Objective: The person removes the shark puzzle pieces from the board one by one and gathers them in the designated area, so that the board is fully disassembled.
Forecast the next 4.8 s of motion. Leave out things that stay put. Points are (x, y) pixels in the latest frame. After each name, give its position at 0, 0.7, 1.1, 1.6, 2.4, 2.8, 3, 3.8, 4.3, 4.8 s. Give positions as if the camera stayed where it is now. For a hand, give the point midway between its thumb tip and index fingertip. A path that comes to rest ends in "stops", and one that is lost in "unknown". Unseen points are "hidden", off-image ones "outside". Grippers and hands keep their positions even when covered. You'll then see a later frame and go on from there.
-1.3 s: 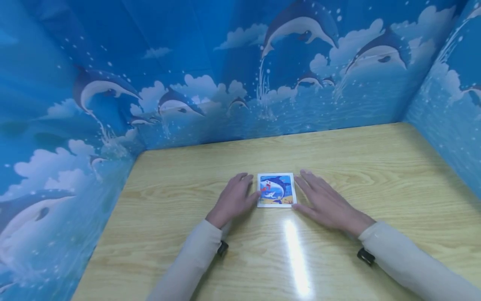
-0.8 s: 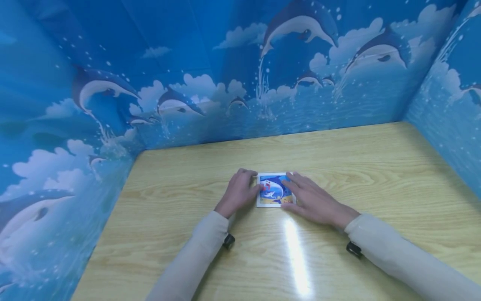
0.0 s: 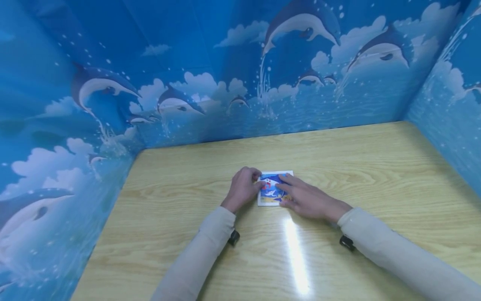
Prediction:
blue and white corner puzzle piece: (266, 179) (266, 179) (266, 179) (266, 179) (266, 179) (266, 178) (266, 177) (257, 179) (245, 180) (232, 181)
left hand: (262, 179) (263, 179) (262, 180) (262, 180) (263, 179) (263, 177) (262, 175) (253, 174) (241, 176) (227, 177)

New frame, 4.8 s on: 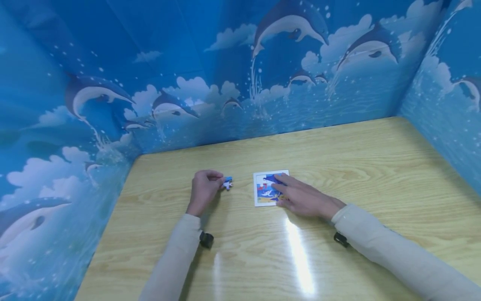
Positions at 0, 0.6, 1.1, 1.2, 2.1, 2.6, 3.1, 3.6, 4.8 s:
left hand: (223, 178) (217, 181) (218, 182) (217, 182) (229, 178) (250, 183) (258, 187) stops

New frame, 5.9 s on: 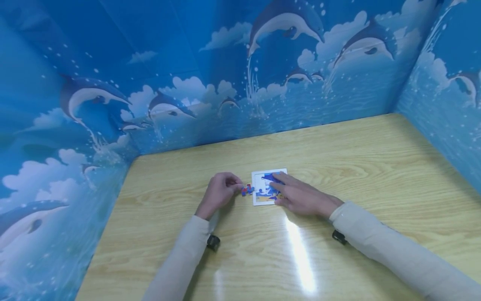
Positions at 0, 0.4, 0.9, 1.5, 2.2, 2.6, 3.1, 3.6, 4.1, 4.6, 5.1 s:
red and blue edge puzzle piece: (247, 190) (237, 193) (228, 195) (221, 196) stops
left hand: (241, 185) (230, 189) (221, 190) (214, 192) (215, 192) (216, 191) (222, 188) (244, 190) (257, 195) stops

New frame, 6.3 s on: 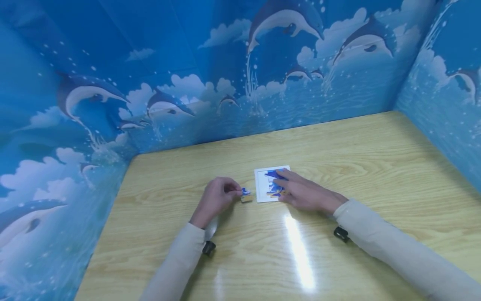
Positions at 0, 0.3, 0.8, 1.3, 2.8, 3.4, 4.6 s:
yellow and blue corner puzzle piece: (246, 196) (237, 197) (225, 200) (221, 201) hidden (219, 202) (219, 202)
left hand: (241, 193) (231, 195) (220, 198) (216, 200) (240, 186) (260, 181) (267, 179)

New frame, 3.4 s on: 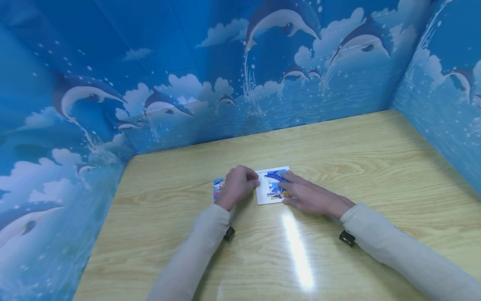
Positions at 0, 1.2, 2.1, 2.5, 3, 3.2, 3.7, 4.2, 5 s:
dark blue edge puzzle piece: (272, 175) (272, 175) (264, 175) (251, 177) (238, 178) (235, 180) stops
left hand: (258, 180) (266, 178) (256, 176) (244, 179) (231, 180) (227, 181) (224, 183) (225, 183) (256, 183)

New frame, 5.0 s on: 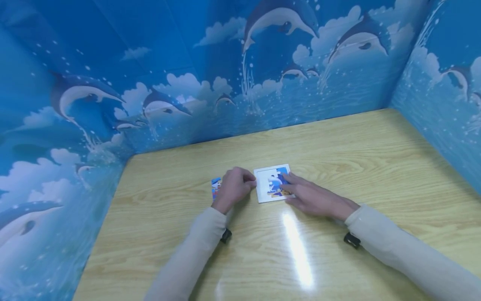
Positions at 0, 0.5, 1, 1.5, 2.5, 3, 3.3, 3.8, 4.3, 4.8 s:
white and blue center puzzle piece: (274, 183) (274, 183) (274, 183) (275, 183) (246, 187) (236, 190) (234, 191) stops
left hand: (255, 182) (268, 182) (269, 181) (269, 181) (241, 184) (230, 189) (228, 190) (227, 190) (238, 188) (262, 190)

